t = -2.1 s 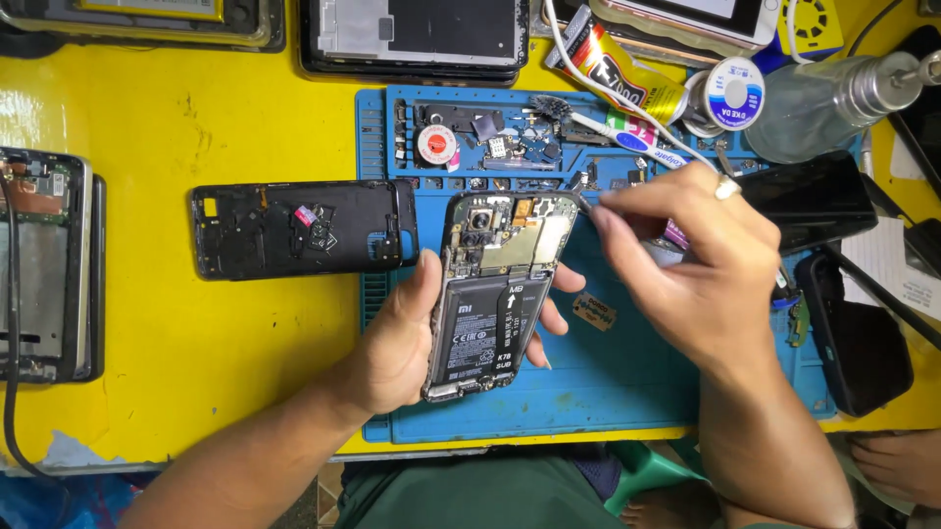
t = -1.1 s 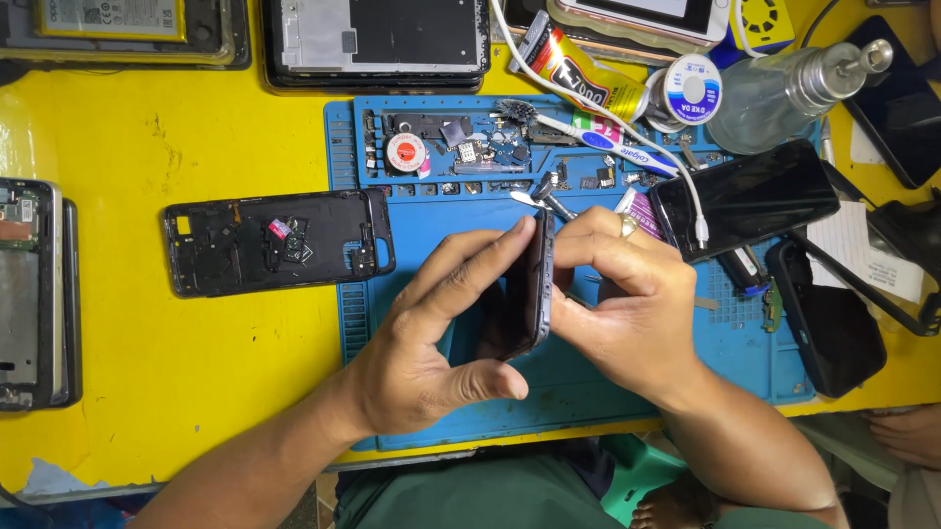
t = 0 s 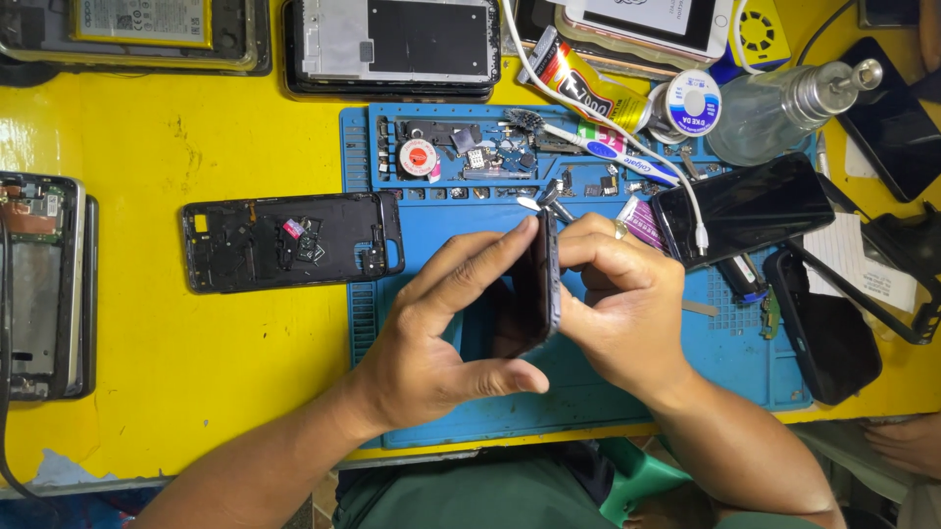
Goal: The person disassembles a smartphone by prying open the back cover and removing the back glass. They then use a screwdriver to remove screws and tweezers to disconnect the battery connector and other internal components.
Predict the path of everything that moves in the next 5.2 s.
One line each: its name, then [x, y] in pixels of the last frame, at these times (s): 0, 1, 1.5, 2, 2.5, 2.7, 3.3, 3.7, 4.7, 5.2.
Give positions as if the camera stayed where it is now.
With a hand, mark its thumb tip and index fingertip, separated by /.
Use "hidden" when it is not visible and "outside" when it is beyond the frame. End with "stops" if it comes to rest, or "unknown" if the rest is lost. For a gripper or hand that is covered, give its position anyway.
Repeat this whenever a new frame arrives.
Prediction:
opened smartphone with exposed Mi battery: [532, 287] [488, 300] [471, 302] [415, 262] [409, 262] [395, 252] [409, 198] [430, 203] [447, 219] [457, 220]
metal tweezers: hidden hidden hidden hidden hidden hidden [631, 293] [651, 295] [620, 430] [612, 426]
small charging circuit board: hidden hidden [472, 389] [443, 378] [442, 377] [429, 361] [459, 301] [468, 320] [490, 339] [486, 344]
left hand: [535, 388]/[525, 229] [473, 314]/[520, 223] [411, 261]/[526, 272] [337, 189]/[488, 227] [329, 187]/[482, 220] [301, 181]/[439, 178] [357, 204]/[459, 160] [434, 322]/[485, 185] [476, 351]/[515, 232] [480, 353]/[514, 236]
right hand: [530, 278]/[541, 271] [517, 290]/[530, 274] [530, 283]/[534, 279] [532, 267]/[536, 255] [522, 270]/[527, 267] [579, 219]/[579, 234] [617, 303]/[619, 286] [662, 307]/[752, 274] [547, 394]/[573, 392] [543, 394]/[554, 387]

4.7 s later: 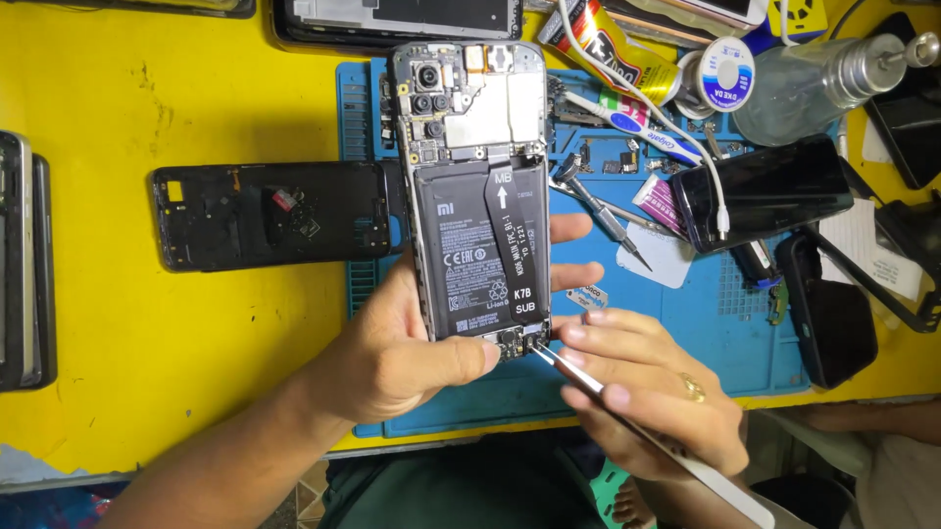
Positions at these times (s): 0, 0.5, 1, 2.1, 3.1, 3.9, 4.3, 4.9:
opened smartphone with exposed Mi battery: [475, 203] [484, 204] [486, 203] [478, 203] [463, 203] [466, 204] [463, 199] [468, 233]
metal tweezers: [654, 436] [647, 432] [638, 432] [622, 437] [601, 426] [615, 442] [663, 449] [605, 437]
left hand: [507, 355]/[550, 219] [508, 355]/[548, 223] [500, 357]/[552, 227] [497, 355]/[551, 231] [505, 341]/[535, 209] [507, 353]/[546, 225] [508, 357]/[550, 231] [510, 350]/[575, 272]
right hand: [571, 394]/[605, 395] [565, 393]/[586, 390] [556, 385]/[579, 385] [550, 389]/[566, 382] [543, 374]/[562, 385] [558, 406]/[576, 408] [646, 474]/[645, 410] [549, 341]/[556, 319]

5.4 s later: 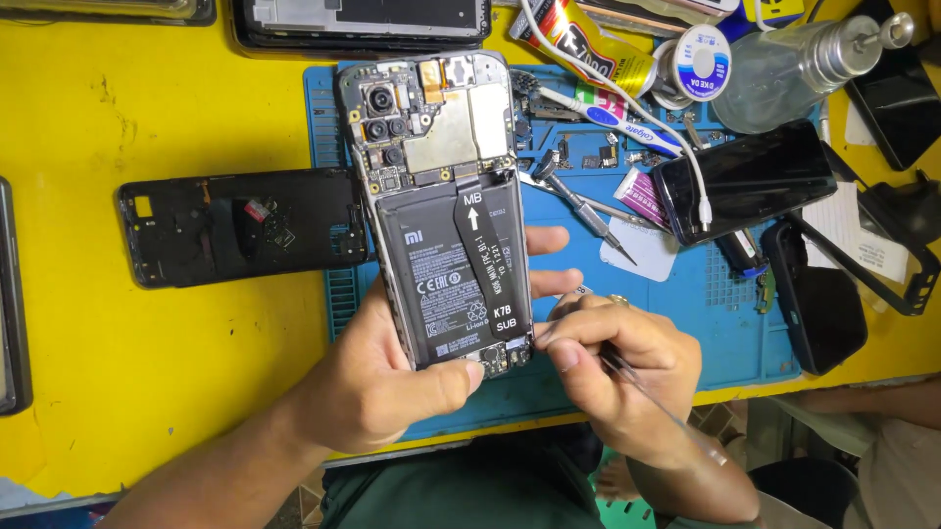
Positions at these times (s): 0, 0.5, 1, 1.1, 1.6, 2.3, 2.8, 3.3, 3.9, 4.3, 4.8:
opened smartphone with exposed Mi battery: [441, 217] [443, 219] [440, 221] [448, 229] [464, 248] [453, 247] [498, 256] [542, 214] [565, 239] stops
metal tweezers: [654, 394] [679, 386] [749, 383] [749, 380] [710, 423] [581, 443] [589, 359] [597, 278] [611, 281] [599, 299] [600, 315]
small charging circuit board: [504, 357] [497, 351] [483, 355] [484, 360] [489, 380] [479, 371] [499, 393] [526, 352] hidden hidden hidden
left hand: [487, 370]/[526, 240] [472, 339]/[523, 223] [408, 265]/[521, 222] [406, 271]/[528, 232] [399, 283]/[541, 257] [429, 264]/[523, 264] [450, 257]/[503, 226] [506, 288]/[500, 218] [548, 424]/[547, 371] [556, 409]/[542, 368] [544, 417]/[537, 373]
right hand: [556, 342]/[548, 345] [610, 344]/[583, 330] [805, 411]/[646, 384] [794, 405]/[644, 383] [651, 402]/[615, 351] [532, 346]/[533, 336] [585, 292]/[499, 280] [583, 228]/[509, 265] [595, 252]/[520, 278] [588, 274]/[531, 309] [595, 287]/[518, 297]

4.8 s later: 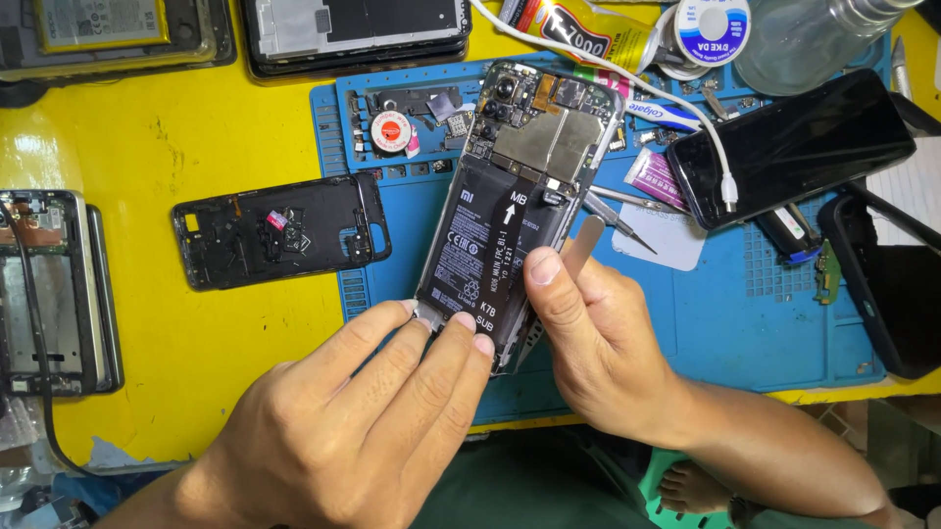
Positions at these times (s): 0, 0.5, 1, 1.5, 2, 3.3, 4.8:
opened smartphone with exposed Mi battery: [510, 220] [515, 214] [513, 215] [489, 231] [469, 227] [362, 203] [339, 224]
metal tweezers: [559, 291] [562, 287] [562, 286] [560, 276] [554, 270] [565, 244] [530, 407]
small charging circuit board: hidden hidden hidden hidden hidden [423, 314] [396, 323]
left hand: [473, 389]/[479, 348] [471, 390]/[481, 345] [460, 392]/[481, 347] [456, 402]/[475, 365] [441, 408]/[468, 385] [322, 200]/[409, 118] [287, 199]/[398, 154]
right hand: [542, 261]/[482, 277] [543, 254]/[481, 254] [540, 256]/[485, 269] [539, 250]/[469, 259] [537, 252]/[457, 256] [532, 220]/[488, 243] [484, 412]/[482, 386]

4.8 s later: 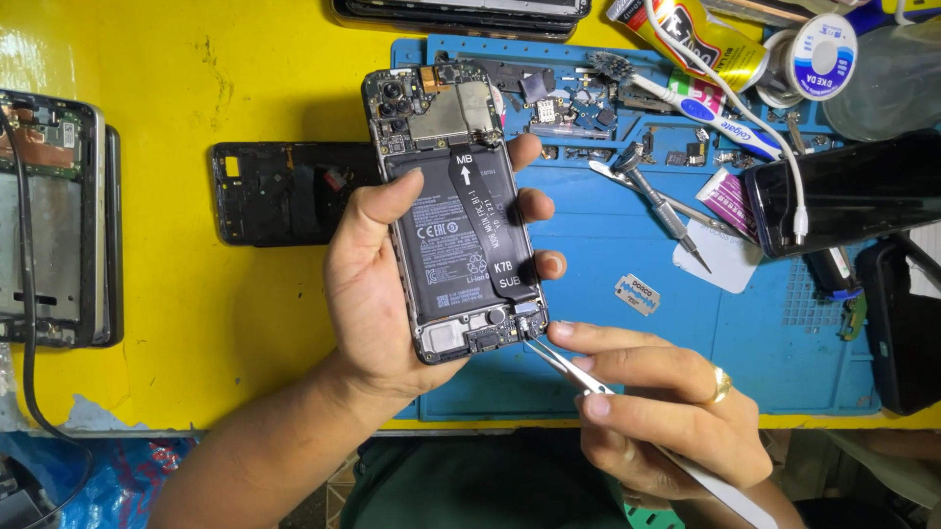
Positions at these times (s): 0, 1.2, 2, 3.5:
opened smartphone with exposed Mi battery: [457, 213] [454, 224] [446, 221] [329, 182]
metal tweezers: [650, 433] [577, 431] [594, 417] hidden
small charging circuit board: [509, 329] [512, 324] [511, 316] [606, 258]
left hand: [411, 178]/[532, 148] [404, 190]/[519, 158] [429, 225]/[530, 158] [334, 155]/[339, 106]
right hand: [596, 433]/[589, 404] [551, 401]/[529, 405] [515, 346]/[537, 298] [634, 252]/[628, 251]

